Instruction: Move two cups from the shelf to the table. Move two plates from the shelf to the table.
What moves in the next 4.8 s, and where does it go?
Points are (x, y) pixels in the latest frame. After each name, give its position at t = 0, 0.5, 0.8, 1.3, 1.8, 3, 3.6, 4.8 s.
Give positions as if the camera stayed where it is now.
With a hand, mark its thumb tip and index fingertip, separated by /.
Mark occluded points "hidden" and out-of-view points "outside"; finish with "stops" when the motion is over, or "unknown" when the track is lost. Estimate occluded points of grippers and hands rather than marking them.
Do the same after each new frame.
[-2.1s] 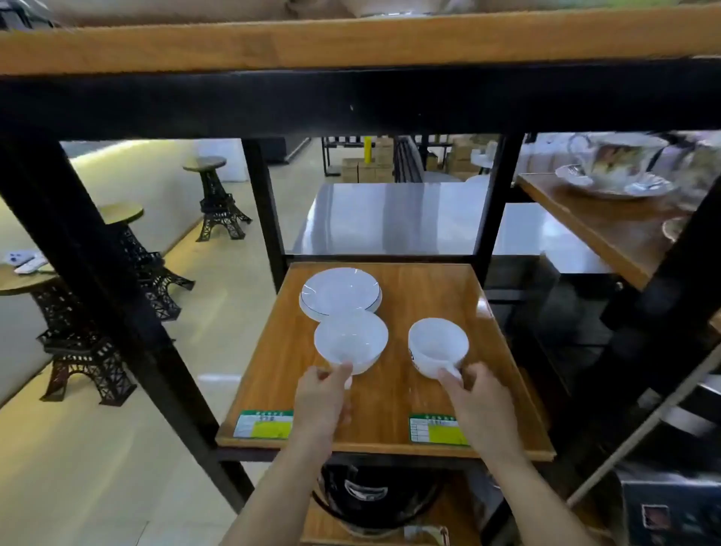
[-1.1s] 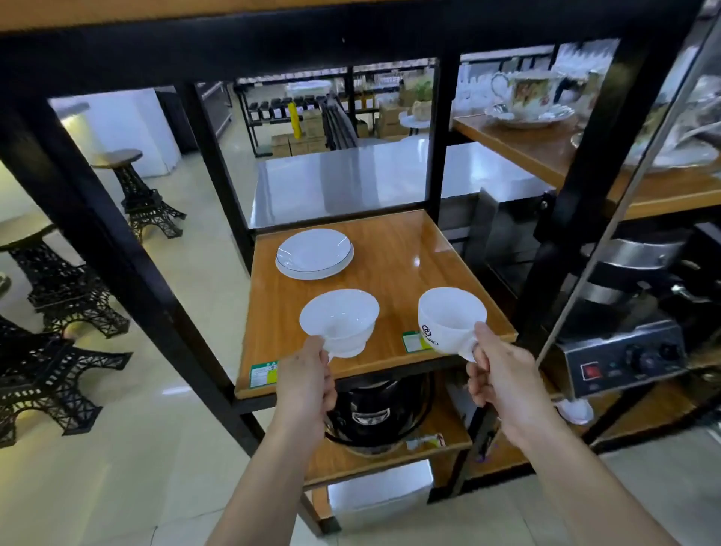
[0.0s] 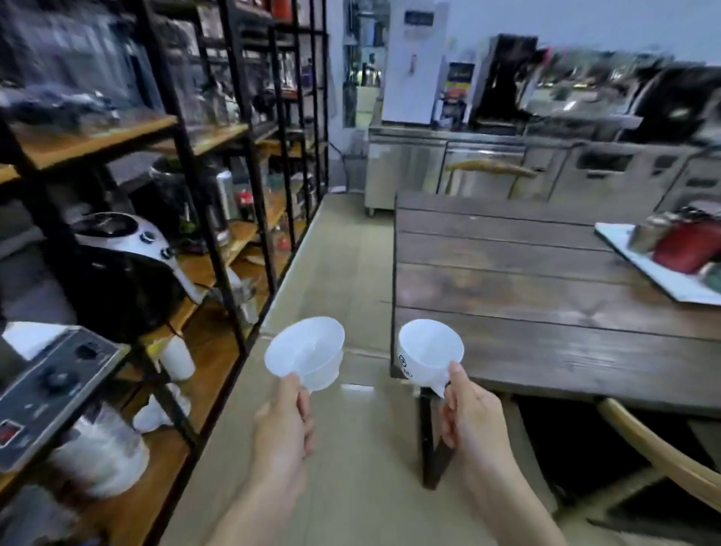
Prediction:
wide white cup: (306, 352) (434, 298) (459, 279) (471, 272) (467, 288) stops
small white cup with black logo: (429, 352) (548, 318) (546, 295) (539, 281) (529, 292) (526, 298) stops
left hand: (294, 376)/(294, 410) (426, 314)/(430, 331) (453, 290)/(459, 302) (470, 285)/(483, 296) (467, 303)/(480, 316) (330, 273)/(288, 252) unknown
right hand: (451, 362)/(462, 407) (563, 328)/(564, 355) (561, 301)/(563, 320) (547, 289)/(546, 301) (533, 307)/(530, 317) (368, 278)/(356, 224) outside unknown

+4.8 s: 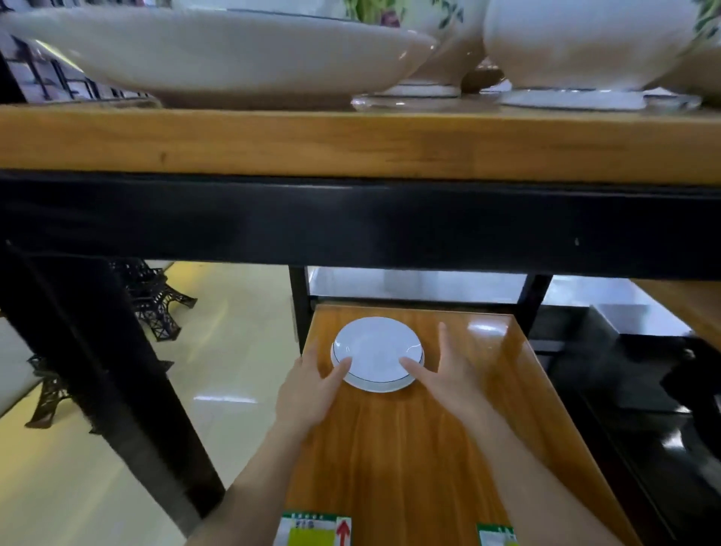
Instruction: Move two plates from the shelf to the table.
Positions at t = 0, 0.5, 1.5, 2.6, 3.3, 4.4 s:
white plate with dark rim: (377, 348) (378, 351) (449, 428) hidden hidden hidden
plain white plate: (377, 373) (379, 377) (444, 477) hidden hidden hidden
left hand: (352, 354)/(325, 338) (346, 339)/(330, 342) (409, 422)/(395, 396) unknown
right hand: (398, 358)/(441, 319) (399, 340)/(418, 346) (500, 431)/(504, 419) unknown

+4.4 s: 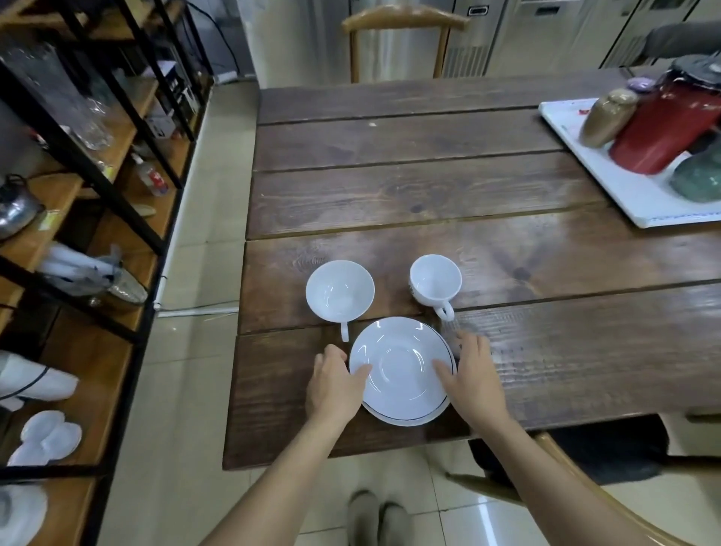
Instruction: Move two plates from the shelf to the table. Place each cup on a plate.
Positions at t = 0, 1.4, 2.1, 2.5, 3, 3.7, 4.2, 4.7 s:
small white cup with black logo: (435, 281) (435, 281) (435, 281) (435, 281) (446, 275) (553, 310) (545, 321) (549, 322)
white plate with dark rim: (402, 367) (541, 324) (540, 336) stops
plain white plate: (403, 405) (409, 367) stops
left hand: (367, 360)/(348, 363) (495, 320)/(487, 324) (480, 305)/(476, 314) (423, 268)/(412, 270) (434, 263)/(439, 261) (535, 287)/(534, 294) (528, 299)/(522, 302) (366, 228)/(362, 229)
right hand: (437, 360)/(452, 338) (574, 316)/(580, 325) (585, 301)/(596, 315) (470, 268)/(466, 269) (461, 267)/(446, 274) (575, 293)/(562, 308) (567, 304)/(564, 329) (434, 259)/(437, 261)

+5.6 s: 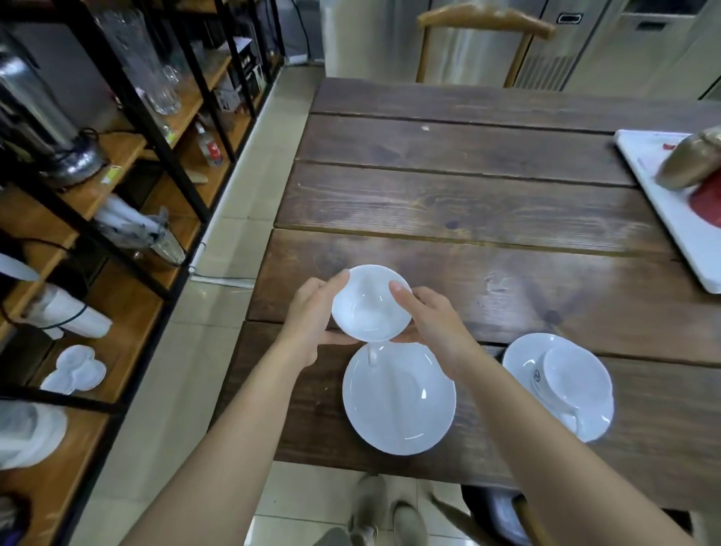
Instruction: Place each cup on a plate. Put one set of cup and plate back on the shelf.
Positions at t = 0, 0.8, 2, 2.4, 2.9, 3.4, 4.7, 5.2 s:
wide white cup: (371, 304) (402, 386) (366, 405) (198, 515) outside hidden hidden hidden
plain white plate: (399, 397) (399, 397) (374, 428) (222, 538) outside hidden hidden hidden
left hand: (347, 271)/(343, 283) (375, 358)/(367, 378) (334, 397)/(326, 397) (146, 516)/(163, 490) unknown
right hand: (388, 281)/(387, 293) (413, 356)/(412, 364) (392, 366)/(390, 359) (226, 453)/(244, 433) outside unknown

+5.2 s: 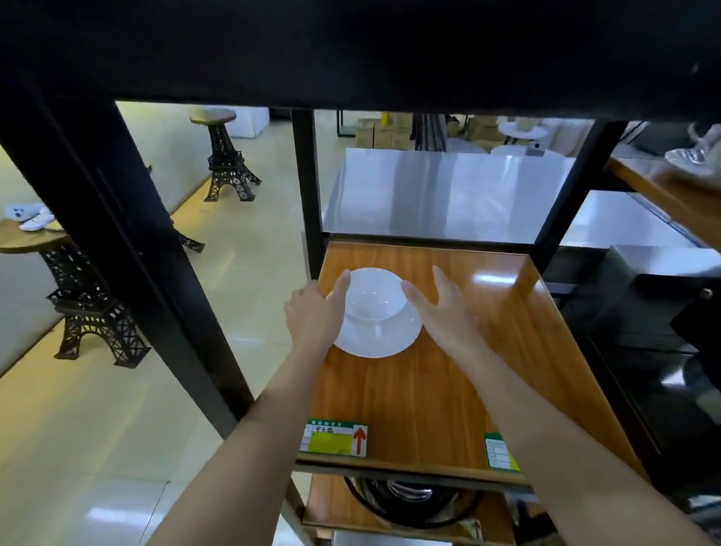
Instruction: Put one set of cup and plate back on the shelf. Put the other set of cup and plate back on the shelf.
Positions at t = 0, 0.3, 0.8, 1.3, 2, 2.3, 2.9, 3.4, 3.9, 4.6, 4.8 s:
left hand: (346, 273)/(319, 286) (409, 331)/(372, 276) outside unknown
right hand: (403, 280)/(434, 266) (446, 354)/(494, 280) outside unknown

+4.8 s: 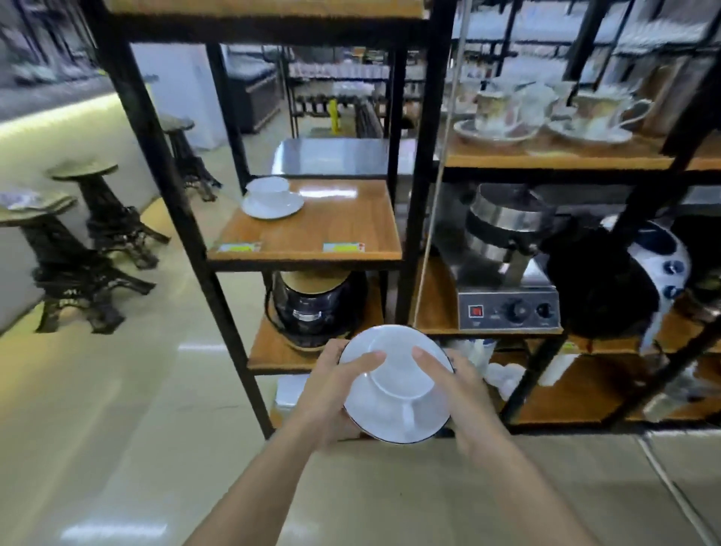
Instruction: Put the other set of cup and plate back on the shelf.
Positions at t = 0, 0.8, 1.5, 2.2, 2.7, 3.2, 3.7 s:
small white cup with black logo: (400, 365) (349, 206) (355, 199) (349, 189) (338, 178) stops
white plate with dark rim: (397, 390) (343, 217) (351, 208) (340, 195) stops
left hand: (383, 351)/(369, 345) (338, 194)/(332, 209) (345, 190)/(336, 201) (336, 169)/(342, 184) (281, 148)/(283, 152) (237, 162)/(247, 171) (229, 172)/(242, 191)
right hand: (415, 345)/(422, 344) (354, 195)/(359, 208) (361, 188)/(373, 201) (365, 173)/(367, 188) (337, 154)/(344, 159) (287, 169)/(287, 179) (297, 176)/(300, 186)

